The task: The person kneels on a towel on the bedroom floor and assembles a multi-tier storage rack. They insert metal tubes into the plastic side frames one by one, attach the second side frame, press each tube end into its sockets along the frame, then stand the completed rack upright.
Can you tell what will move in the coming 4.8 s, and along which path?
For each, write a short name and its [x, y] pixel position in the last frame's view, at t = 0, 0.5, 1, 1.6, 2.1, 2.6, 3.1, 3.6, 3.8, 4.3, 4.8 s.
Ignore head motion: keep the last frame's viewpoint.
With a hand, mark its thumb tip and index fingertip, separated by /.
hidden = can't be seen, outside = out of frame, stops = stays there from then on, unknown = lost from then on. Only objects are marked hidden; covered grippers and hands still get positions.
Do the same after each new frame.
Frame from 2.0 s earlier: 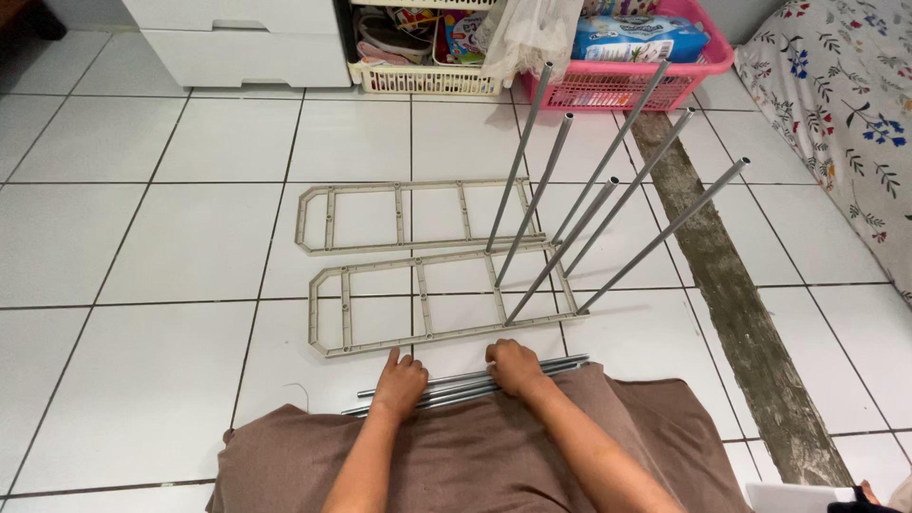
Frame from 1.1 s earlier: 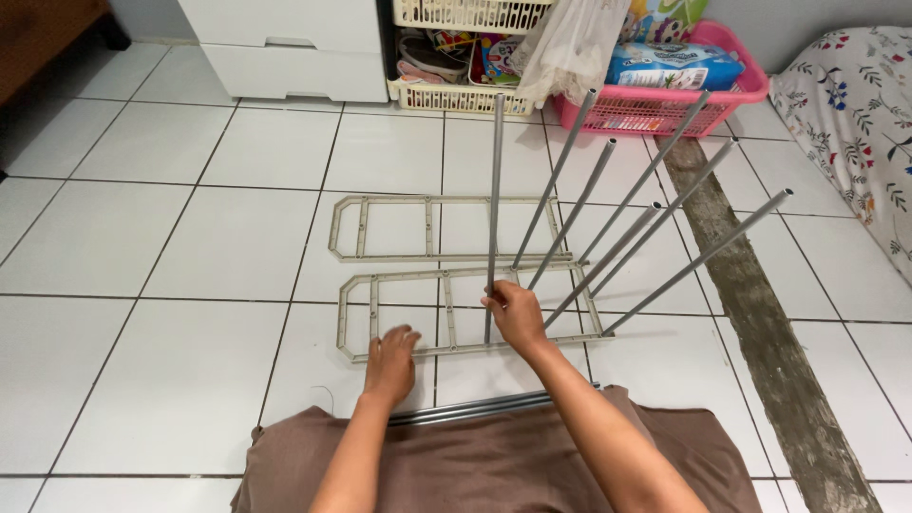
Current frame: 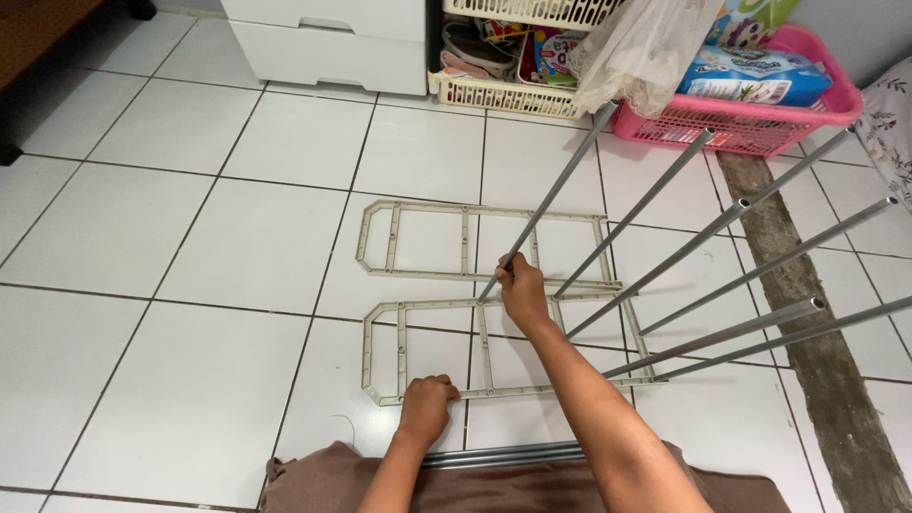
gray metal tube: [547, 201] [535, 220] [520, 215] stops
gray metal tube: hidden hidden hidden [522, 444] [521, 416] [454, 346] [570, 258] [556, 252] [532, 252] [537, 260] [532, 268]
left hand: [438, 402]/[455, 400] [441, 402]/[457, 401] [441, 403]/[457, 402] [434, 407]/[452, 402] [473, 428]/[460, 420] [413, 330]/[415, 317] [432, 416]/[445, 389] stops
right hand: [501, 269]/[501, 266] [493, 280]/[497, 277] [487, 277]/[497, 262] [509, 438]/[506, 428] [519, 418]/[513, 412] [533, 388]/[534, 383] [504, 332]/[506, 329] [500, 325]/[501, 323] [496, 326]/[497, 324] [494, 329]/[498, 328] [491, 340]/[501, 325]

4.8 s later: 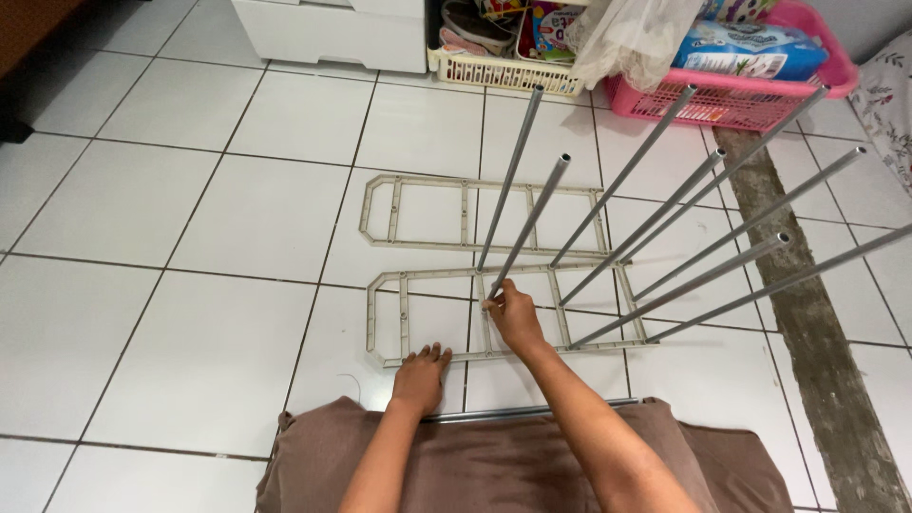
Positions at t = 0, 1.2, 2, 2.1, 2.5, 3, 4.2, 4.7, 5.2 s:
gray metal tube: hidden [505, 382] [586, 294] [587, 285] [563, 279] [551, 299] [547, 310] stops
gray metal tube: hidden hidden hidden hidden hidden hidden [512, 403] [501, 340] [467, 281]
left hand: [430, 378]/[447, 350] [433, 311]/[437, 307] [427, 383]/[439, 352] [425, 383]/[439, 352] [427, 382]/[440, 350] [427, 385]/[439, 351] [438, 387]/[444, 361] [426, 344]/[378, 319] [471, 342]/[473, 340]
right hand: [487, 304]/[497, 291] [512, 348]/[502, 331] [507, 334]/[508, 329] [508, 332]/[510, 327] [504, 333]/[506, 328] [496, 337]/[504, 337] [505, 407]/[502, 400] [511, 340]/[505, 334] [466, 319]/[464, 300]

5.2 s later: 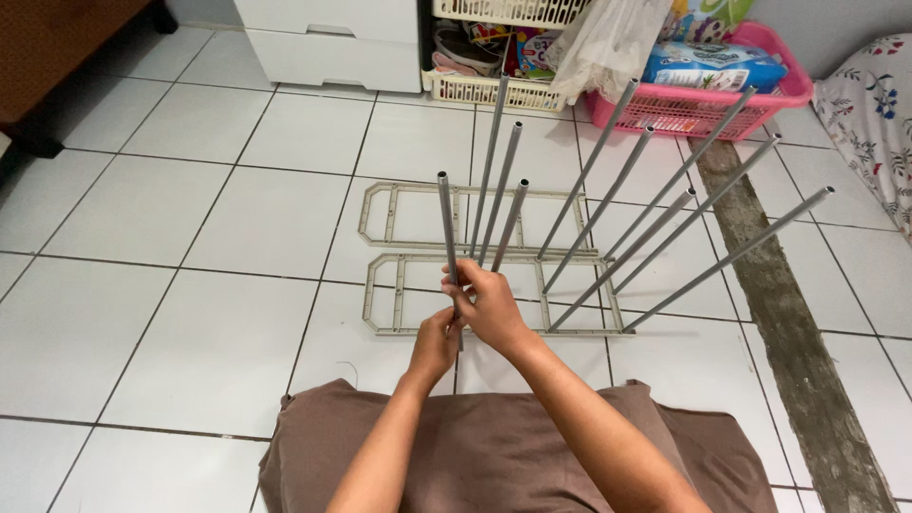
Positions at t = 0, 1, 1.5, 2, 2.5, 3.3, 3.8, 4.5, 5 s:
gray metal tube: [452, 259] [418, 251] [354, 229] [380, 223] [375, 236] [385, 216] [380, 296] [387, 285] [388, 281]
gray metal tube: hidden [539, 381] [515, 345] [520, 333] [441, 284] [432, 186] [436, 170] [417, 168] [412, 176]
left hand: [459, 319]/[461, 318] [438, 301]/[438, 299] [397, 288]/[403, 290] [379, 285]/[386, 287] [392, 281]/[401, 276] [398, 281]/[399, 254] [392, 330]/[384, 297] stops
right hand: [450, 287]/[448, 271] [480, 399]/[468, 395] [494, 354]/[482, 343] [488, 347]/[485, 346] [441, 291]/[451, 302] [418, 235]/[425, 236] [419, 226]/[423, 222] [414, 223]/[416, 218] [408, 226]/[415, 225]

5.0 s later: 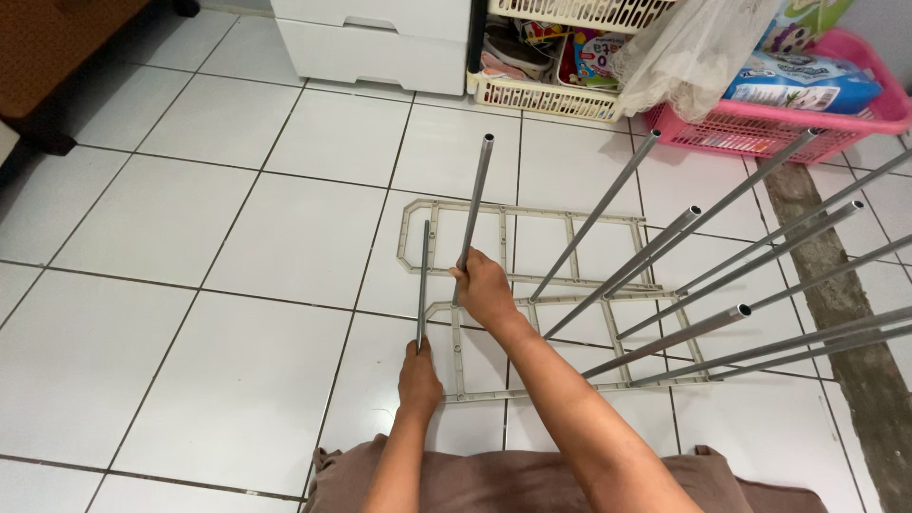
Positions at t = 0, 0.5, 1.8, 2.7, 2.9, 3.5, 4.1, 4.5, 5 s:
white plastic side frame with tubes attached: [564, 346] [574, 355] [564, 345] [563, 344] [563, 344] [563, 346] [589, 343] [600, 339] [600, 336]
white plastic ladder-shaped side frame: [522, 247] [522, 247] [522, 247] [522, 247] [522, 247] [522, 247] [522, 247] [522, 247] [425, 239]
gray metal tube: [422, 316] [362, 295] [531, 328] [510, 332] [503, 354] [495, 369] [536, 319] [546, 315] [547, 316]
gray metal tube: [472, 221] [539, 205] stops
left hand: [424, 377]/[421, 338] [406, 317]/[397, 285] [432, 409]/[432, 373] [429, 409]/[431, 374] [430, 409]/[431, 374] [430, 410]/[430, 375] [429, 366]/[425, 337] [442, 307]/[449, 270] [427, 315]/[423, 302]
right hand: [454, 267]/[463, 266] [445, 348]/[439, 358] [476, 388]/[480, 378] [472, 391]/[468, 383] [466, 398]/[468, 390] [462, 393]/[469, 389] [488, 365]/[499, 361] [500, 372]/[503, 360] [497, 367]/[505, 359]

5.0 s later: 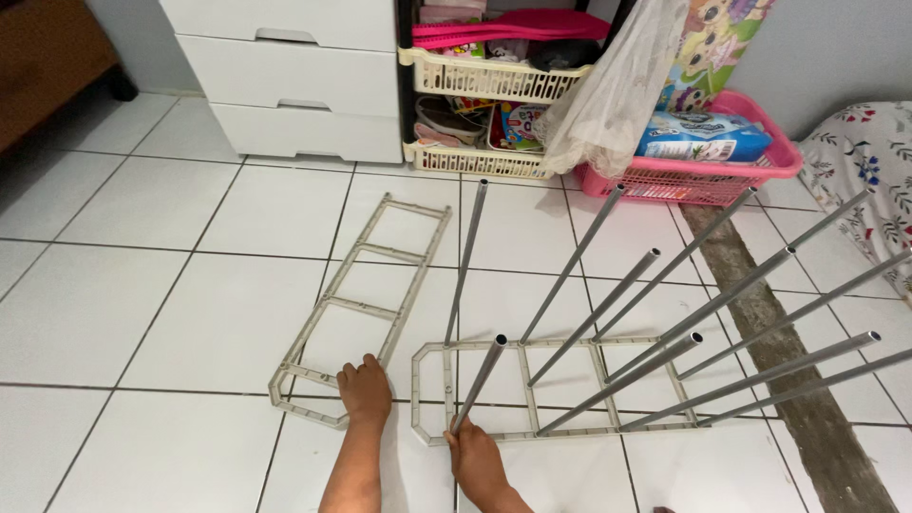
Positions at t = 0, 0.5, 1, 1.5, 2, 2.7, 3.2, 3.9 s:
white plastic side frame with tubes attached: [550, 388] [561, 399] [561, 399] [561, 399] [561, 399] [553, 422] [509, 385] [259, 454]
white plastic ladder-shaped side frame: [362, 309] [268, 286] [281, 327] [430, 357] [542, 146] [763, 193] [726, 240] [817, 279]
gray metal tube: [571, 264] [571, 264] [571, 264] [571, 264] [571, 264] [571, 264] [549, 265] [487, 269]
gray metal tube: [593, 318] [593, 318] [593, 318] [593, 318] [593, 318] [593, 318] [576, 326] [526, 350]
gray metal tube: [618, 385] [618, 385] [618, 385] [618, 385] [618, 385] [618, 385] [623, 423] outside
gray metal tube: [477, 386] [489, 480] [489, 480] [489, 480] [489, 480] [489, 480] [493, 283] outside
gray metal tube: [466, 262] [466, 262] [466, 262] [466, 262] [466, 262] [466, 262] [470, 199] [532, 160]
left hand: [374, 385]/[369, 372] [274, 349]/[288, 345] [241, 399]/[260, 406] [269, 432]/[330, 419] [421, 385]/[424, 384] [432, 453]/[437, 470] [378, 372]/[384, 371] [107, 207]/[170, 220]
right hand: [449, 435]/[457, 425] [433, 467]/[437, 455] [379, 392]/[416, 304] [514, 281]/[492, 263] [772, 275]/[788, 265] [759, 277]/[757, 293] [717, 306]/[717, 320] [769, 324]/[755, 328]

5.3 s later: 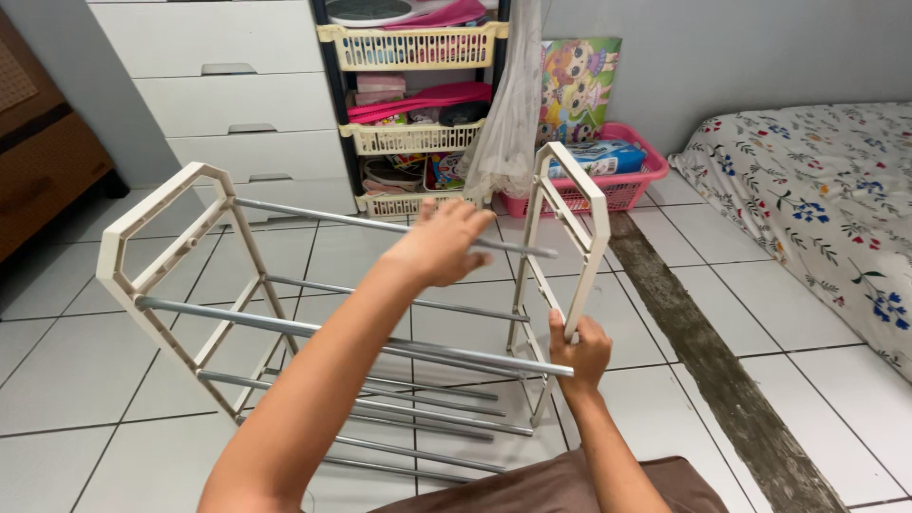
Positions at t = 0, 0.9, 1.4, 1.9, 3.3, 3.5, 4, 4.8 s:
white plastic ladder-shaped side frame: [559, 278] [580, 261] [557, 262] [586, 265] [571, 294] [572, 297] [567, 281] [573, 289]
gray metal tube: [356, 338] [356, 338] [356, 338] [356, 338] [356, 338] [356, 338] [356, 338] [385, 288]
gray metal tube: [395, 228] [395, 214] [398, 214] [386, 203] [384, 206] [384, 208] [388, 196] [388, 196]
left hand: [488, 261]/[490, 215] [494, 224]/[505, 217] [511, 228]/[517, 222] [511, 202]/[530, 188] [528, 199]/[531, 196] [530, 197]/[533, 195] [546, 234]/[535, 240] [582, 271]/[587, 270]
right hand: [553, 311]/[567, 327] [621, 280]/[597, 277] [547, 227]/[569, 197] [572, 207]/[560, 200] [554, 215]/[537, 229] [551, 216]/[535, 230] [660, 241]/[616, 229] [602, 278]/[609, 244]

